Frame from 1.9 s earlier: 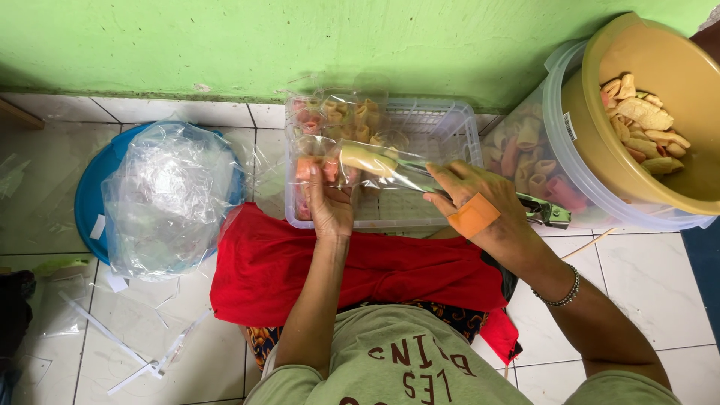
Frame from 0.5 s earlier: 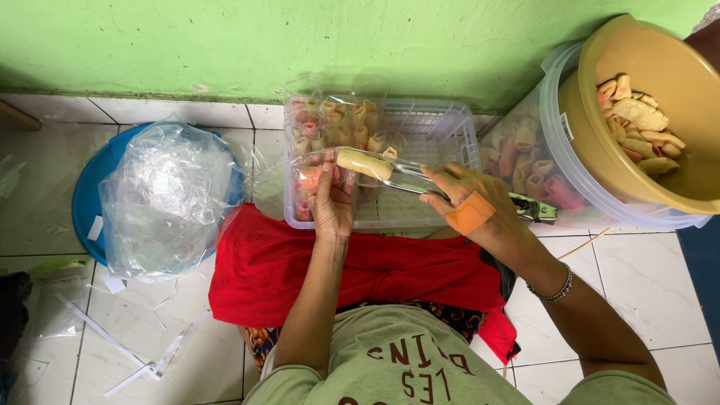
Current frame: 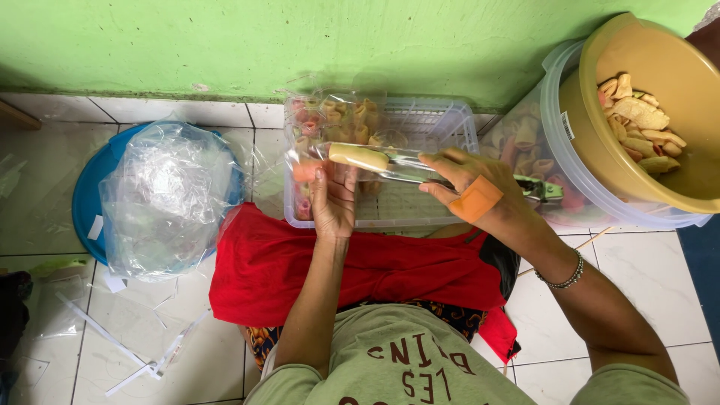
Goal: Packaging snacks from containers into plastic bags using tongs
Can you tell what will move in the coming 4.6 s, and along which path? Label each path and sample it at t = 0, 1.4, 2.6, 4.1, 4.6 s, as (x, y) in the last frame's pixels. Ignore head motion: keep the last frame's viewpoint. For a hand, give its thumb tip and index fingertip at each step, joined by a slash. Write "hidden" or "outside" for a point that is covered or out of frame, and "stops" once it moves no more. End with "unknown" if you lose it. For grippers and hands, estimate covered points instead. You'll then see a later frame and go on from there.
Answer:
metal tongs: (441, 172) (400, 188) (401, 191) (704, 131) (639, 121)
pale yellow snack roll: (359, 156) (332, 147) (332, 147) (298, 161) (308, 164)
left hand: (320, 168)/(320, 159) (362, 174)/(357, 153) (360, 174)/(365, 163) (283, 166)/(291, 153) (292, 166)/(295, 165)
right hand: (427, 184)/(420, 156) (401, 203)/(403, 182) (402, 197)/(402, 182) (676, 138)/(718, 126) (627, 111)/(623, 106)

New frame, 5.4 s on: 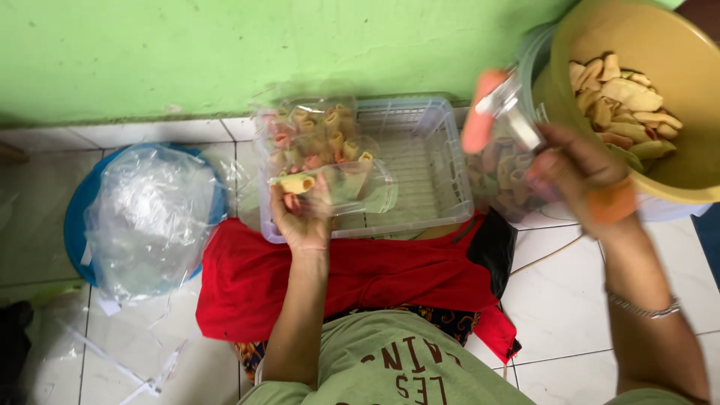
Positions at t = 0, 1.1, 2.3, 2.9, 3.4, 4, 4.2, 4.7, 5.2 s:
metal tongs: (533, 139) (435, 193) (453, 196) (466, 197) outside (706, 132) (686, 126) (647, 115) (581, 175)
clear plastic bag with snack rolls: (328, 189) (335, 190) (327, 191) (326, 198) (329, 190) (323, 207) stops
pale yellow snack roll: (294, 183) (286, 186) (285, 183) (281, 183) (286, 170) (291, 173) (291, 173) (291, 171) (288, 176)
pink snack roll: (483, 110) (332, 198) (340, 197) (312, 203) (311, 197) (305, 208) stops
golden yellow snack roll: hidden hidden hidden hidden hidden hidden hidden (598, 67) (494, 133)
left hand: (275, 186)/(288, 175) (264, 191)/(280, 176) (265, 187)/(279, 169) (261, 191)/(274, 170) (263, 191)/(273, 197) (255, 187)/(291, 154) (256, 187)/(289, 157) (258, 184)/(289, 154) (268, 186)/(285, 164)
right hand: (543, 152)/(540, 127) (430, 210)/(428, 175) (452, 205)/(444, 183) (479, 215)/(465, 183) (708, 96)/outside (656, 123)/(704, 120) (648, 116)/(690, 108) (633, 110)/(633, 108) (591, 194)/(581, 158)

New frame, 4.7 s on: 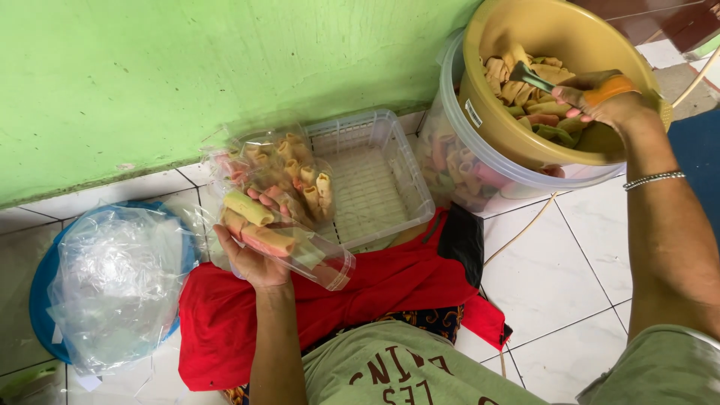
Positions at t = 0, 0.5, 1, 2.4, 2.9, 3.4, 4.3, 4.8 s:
metal tongs: (568, 94) (514, 161) (461, 239) (389, 257) (406, 190) (428, 194) (383, 196) (388, 200)
clear plastic bag with snack rolls: (286, 236) (292, 235) (296, 234) (287, 225) (312, 181) (352, 206) (324, 185) (323, 184)
pale yellow snack roll: (249, 208) (244, 214) (240, 220) (220, 239) (261, 191) hidden hidden hidden
pink snack roll: (268, 241) (272, 242) (275, 246) (251, 251) (311, 201) hidden hidden hidden
golden yellow snack roll: (516, 60) (430, 137) (357, 250) (272, 229) (316, 177) hidden hidden hidden
left hand: (216, 227)/(243, 192) (225, 227)/(239, 203) (229, 231)/(230, 206) (219, 231)/(226, 215) (214, 248)/(219, 206) (177, 262)/(171, 232) (347, 240)/(348, 233) (345, 233)/(335, 217)
right hand: (555, 92)/(556, 90) (526, 176)/(510, 145) (440, 260)/(421, 229) (394, 265)/(383, 243) (422, 201)/(412, 178) (414, 203)/(403, 188) (366, 205)/(362, 188) (368, 202)/(369, 192)

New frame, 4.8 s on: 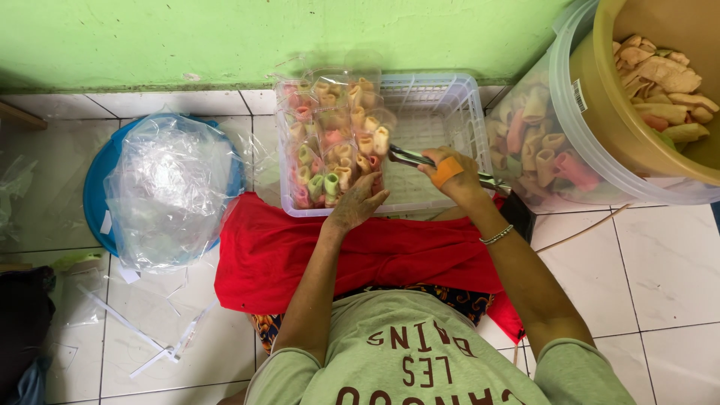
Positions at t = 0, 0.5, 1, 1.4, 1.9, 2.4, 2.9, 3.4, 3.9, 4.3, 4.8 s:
metal tongs: (441, 169) (438, 170) (451, 182) (450, 182) (453, 164) (438, 153) (450, 129) (455, 184) (403, 187) (419, 181) (426, 173)
clear plastic bag with snack rolls: (376, 137) (368, 137) (399, 141) (399, 141) (399, 141) (399, 141) (401, 126) (402, 178) (362, 176) (371, 175) (364, 165)
left hand: (390, 192)/(382, 174) (389, 191)/(380, 172) (329, 178)/(328, 154) (167, 195)/(132, 179) (190, 186)/(168, 164) (257, 223)/(256, 206) (259, 220)/(260, 205) (259, 220)/(258, 204) (392, 216)/(402, 205) (407, 213)/(401, 199) (396, 196)/(379, 177)
right hand: (421, 165)/(423, 156) (417, 168)/(418, 156) (431, 177)/(440, 163) (429, 179)/(439, 162) (441, 161)/(448, 158) (425, 130)/(427, 148) (444, 126)/(449, 125) (459, 187)/(453, 178) (403, 188)/(400, 183) (417, 184)/(416, 179) (422, 175)/(423, 168)

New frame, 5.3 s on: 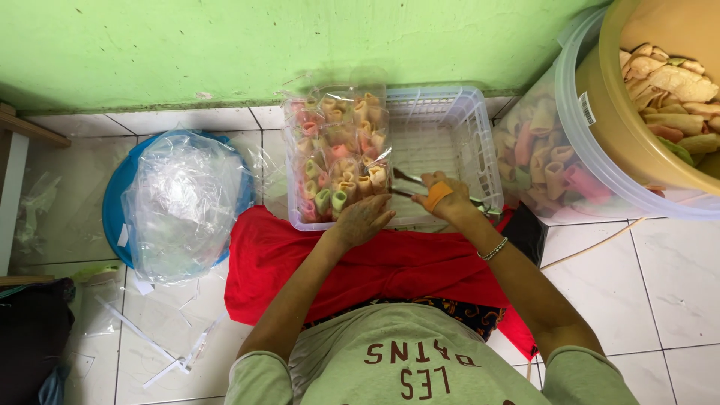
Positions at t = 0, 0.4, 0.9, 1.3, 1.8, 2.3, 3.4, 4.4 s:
metal tongs: (439, 194) (453, 199) (445, 200) stops
empty clear plastic bag: hidden hidden hidden hidden (216, 228) (251, 219) (328, 256) (348, 257)
left hand: (397, 215)/(394, 197) (388, 222)/(395, 205) (187, 201)/(161, 184) (207, 219)/(208, 217) (216, 211)/(204, 209) (216, 213)/(213, 214) (220, 197)/(214, 181) (352, 247)/(353, 245)
right hand: (411, 196)/(422, 178) (429, 201)/(444, 181) (426, 199)/(442, 183) (425, 198)/(441, 181) (425, 200)/(439, 182) (424, 200)/(438, 181) (424, 200)/(439, 181) (428, 193)/(441, 179)

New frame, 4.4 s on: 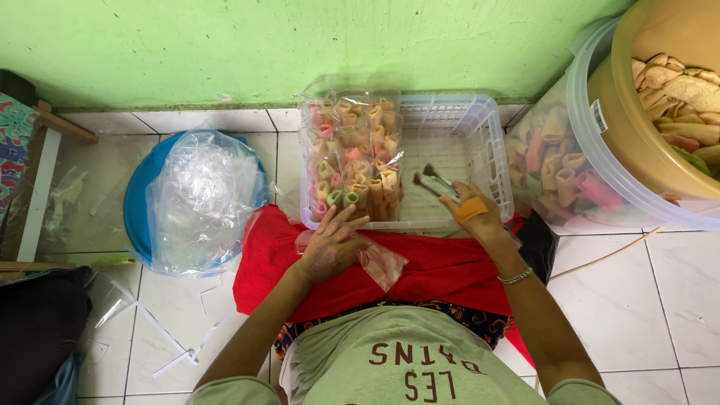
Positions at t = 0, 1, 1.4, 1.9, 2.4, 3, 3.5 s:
metal tongs: (459, 201) (465, 207) (467, 214) (483, 211) (441, 245) (427, 236) (456, 236)
empty clear plastic bag: (360, 256) (358, 187) (354, 187) (380, 215) (329, 192) (377, 201) (340, 197)
left hand: (364, 247)/(365, 245) (312, 168)/(319, 165) (338, 172)/(344, 163) (358, 176)/(365, 166) (284, 183)/(274, 169) (388, 189)/(390, 168) (331, 177)/(328, 161)
right hand: (441, 197)/(454, 184) (433, 208)/(444, 181) (463, 196)/(452, 183) (478, 214)/(475, 183) (428, 246)/(424, 223) (411, 238)/(409, 221) (446, 242)/(442, 223)

